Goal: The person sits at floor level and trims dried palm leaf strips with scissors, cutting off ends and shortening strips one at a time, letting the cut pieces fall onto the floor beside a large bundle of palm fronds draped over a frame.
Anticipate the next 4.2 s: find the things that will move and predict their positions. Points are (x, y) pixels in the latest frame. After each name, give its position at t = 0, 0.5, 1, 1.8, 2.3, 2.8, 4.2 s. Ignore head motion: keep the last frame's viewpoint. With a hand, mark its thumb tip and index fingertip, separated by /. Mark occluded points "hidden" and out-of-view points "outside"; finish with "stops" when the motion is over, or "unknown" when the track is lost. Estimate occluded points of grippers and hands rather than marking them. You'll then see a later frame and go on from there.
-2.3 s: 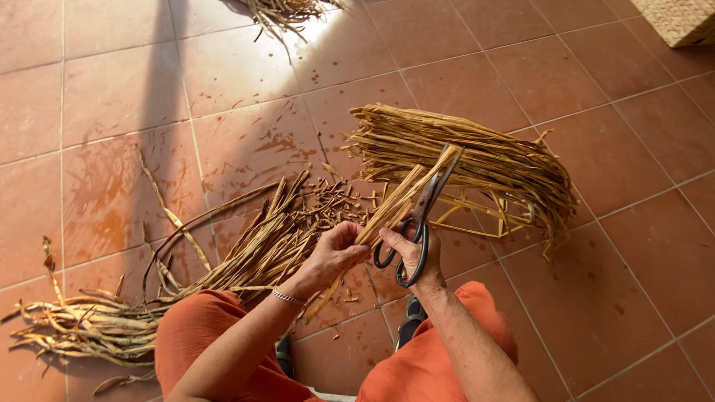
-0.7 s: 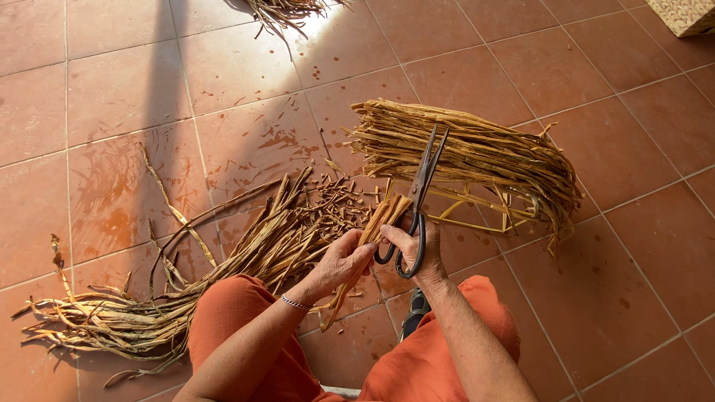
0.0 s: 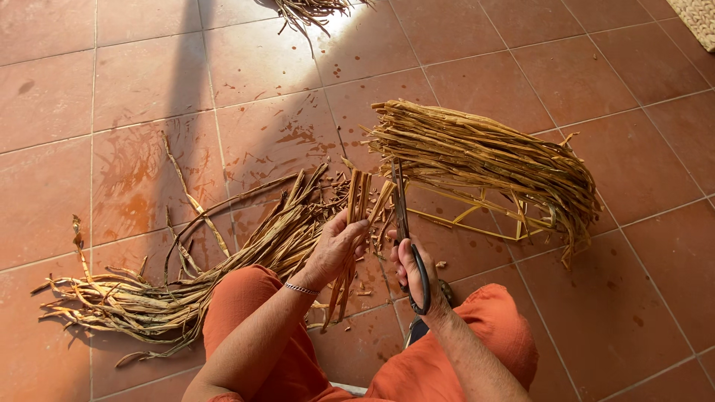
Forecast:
left hand: (364, 222)/(367, 221) (365, 225)/(368, 226) (364, 224)/(368, 229) (362, 226)/(362, 225) (364, 229)/(364, 230) (351, 217)/(359, 221) (351, 215)/(365, 241)
right hand: (405, 240)/(389, 234) (403, 242)/(388, 231) (399, 244)/(388, 247) (391, 247)/(381, 240) (391, 246)/(384, 245) (402, 249)/(382, 238) (392, 239)/(393, 236)

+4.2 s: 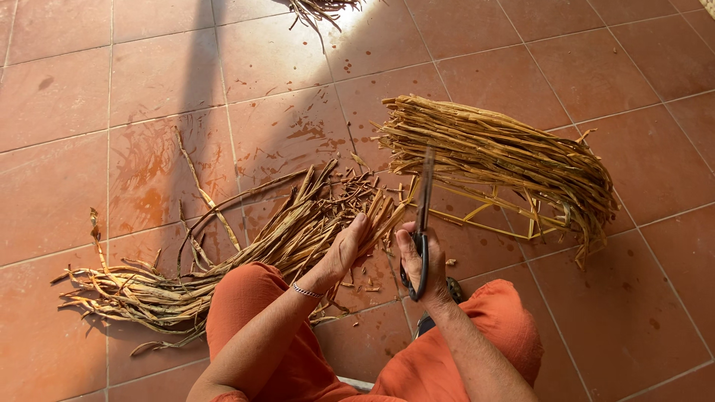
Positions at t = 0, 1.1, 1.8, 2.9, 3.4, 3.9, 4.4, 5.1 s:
large black-handled scissors: (420, 229) (456, 211) (479, 228) (418, 290) (410, 267) (393, 237) (389, 239) (396, 240)
small bunch of dried palm strips: (364, 234) (388, 245) (377, 239) (313, 226) (308, 220) (329, 222) (328, 226) (331, 221)
left hand: (361, 211)/(375, 237) (374, 235)/(376, 215) (302, 195)/(310, 195) (280, 150)/(288, 150) (321, 185)/(325, 191) (349, 211)/(346, 217) (346, 211)/(336, 217) (342, 205)/(338, 211)
right hand: (402, 235)/(403, 233) (420, 223)/(423, 218) (448, 251)/(452, 236) (406, 308)/(414, 292) (395, 275)/(402, 254) (406, 243)/(379, 242) (396, 248)/(379, 237) (391, 251)/(385, 245)

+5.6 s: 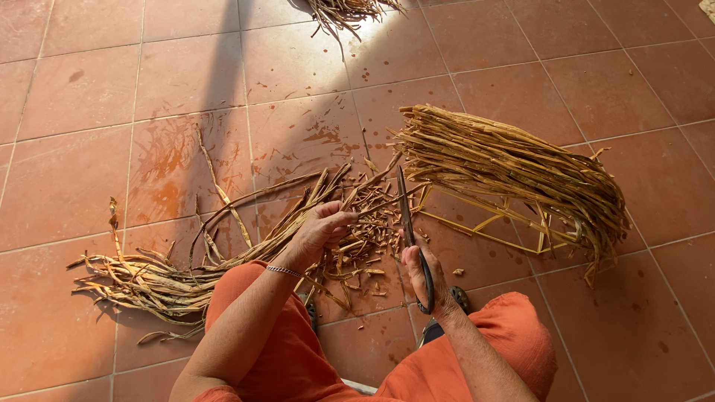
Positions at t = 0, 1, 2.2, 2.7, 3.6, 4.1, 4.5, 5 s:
large black-handled scissors: (410, 239) (421, 230) (444, 232) (639, 243) (688, 248) (664, 223) (684, 239) (540, 248)
small bunch of dried palm strips: (338, 223) (345, 229) (420, 238) (497, 240) (574, 179) (515, 171) hidden hidden
left hand: (353, 215)/(343, 221) (351, 224)/(346, 232) (412, 256)/(423, 223) (377, 273)/(380, 263) (447, 130)/(444, 129) (429, 143)/(432, 130) (384, 153)/(389, 138) (293, 241)/(294, 230)
right hand: (413, 248)/(402, 228) (434, 237)/(406, 230) (420, 237)/(433, 228) (586, 232)/(613, 226) (702, 222)/(702, 223) (648, 215)/(654, 224) (660, 228)/(660, 233) (547, 259)/(516, 251)

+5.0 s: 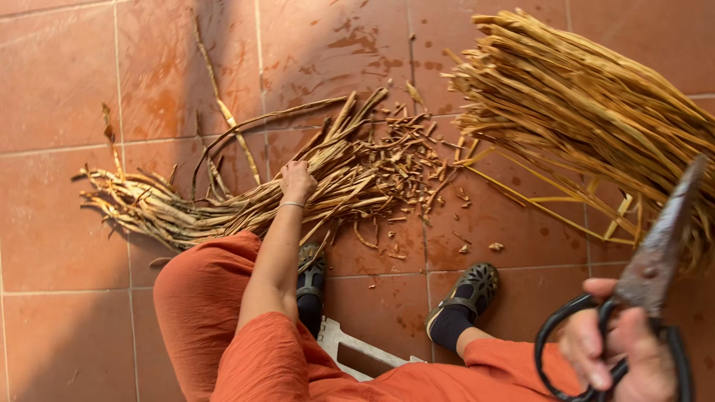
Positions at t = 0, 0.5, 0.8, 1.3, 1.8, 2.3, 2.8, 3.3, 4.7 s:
large black-handled scissors: (639, 296) (524, 250) (504, 242) (459, 237) (479, 225) (489, 226) (500, 223) (466, 227) (453, 234)
small bunch of dried palm strips: hidden (299, 194) (304, 181) (346, 200) (418, 244) (430, 246) (437, 244) (430, 243) (393, 231)
left hand: (307, 179)/(310, 165) (315, 185)/(311, 179) (325, 170)/(317, 173) (361, 205)/(364, 205) (416, 271)/(422, 266) (422, 266)/(429, 258) (420, 251)/(431, 246) (419, 244)/(424, 243) (407, 224)/(420, 221)
right hand: (646, 317)/(596, 286) (514, 256)/(494, 247) (491, 247)/(477, 241) (432, 242)/(432, 232) (435, 234)/(439, 221) (447, 236)/(460, 220) (458, 239)/(469, 219) (441, 240)/(455, 220) (421, 247)/(427, 235)

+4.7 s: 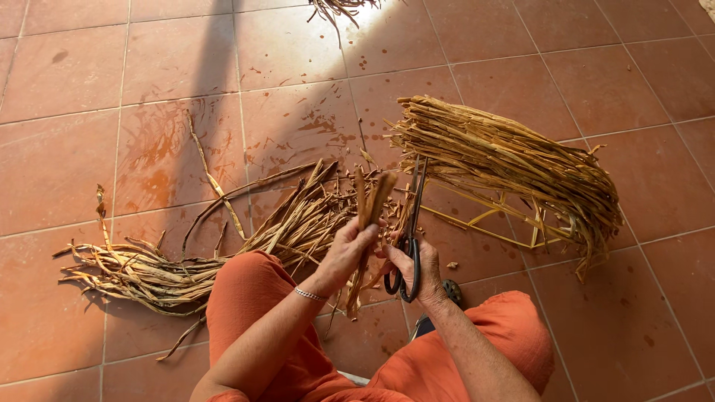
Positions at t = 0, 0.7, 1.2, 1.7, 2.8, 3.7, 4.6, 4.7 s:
large black-handled scissors: (409, 232) (398, 236) (408, 236) (407, 237) (419, 230) (429, 221) (437, 219) (453, 217)
small bunch of dried palm strips: (364, 237) (365, 236) (362, 240) (362, 241) (365, 242) (379, 247) (388, 251) (390, 253)
left hand: (373, 226)/(383, 226) (373, 229)/(378, 227) (372, 230)/(376, 235) (367, 227)/(371, 242) (376, 234)/(379, 246) (380, 241)/(384, 238) (387, 254)/(396, 225) (379, 245)/(381, 221)
right hand: (387, 246)/(390, 237) (380, 251)/(383, 241) (399, 247)/(405, 226) (397, 251)/(404, 231) (414, 236)/(405, 239) (398, 234)/(405, 235) (408, 233)/(414, 222) (419, 225)/(430, 215)

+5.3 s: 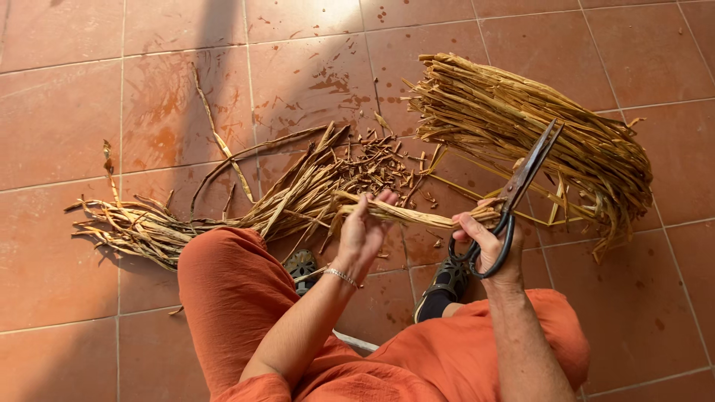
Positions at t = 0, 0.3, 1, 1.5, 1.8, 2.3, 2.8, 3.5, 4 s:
large black-handled scissors: (508, 201) (521, 215) (463, 243) (448, 219) (414, 221) (415, 224) (443, 221) (405, 216) (423, 217)
small bunch of dried palm strips: (413, 217) (397, 201) (351, 200) (306, 187) (323, 193) (337, 197) (301, 180) stops
left hand: (362, 195)/(377, 193) (328, 150)/(336, 147) (294, 120)/(301, 117) (330, 142)/(338, 131) (355, 178)/(361, 158) (368, 193)/(373, 178) (327, 150)/(336, 149) (320, 158)/(331, 162) (319, 151)/(324, 159)
right hand: (468, 216)/(479, 204) (483, 233)/(492, 219) (440, 262)/(448, 250) (433, 236)/(452, 207) (406, 237)/(415, 207) (409, 232)/(405, 226) (462, 226)/(421, 224) (430, 224)/(385, 218) (428, 216)/(399, 225)

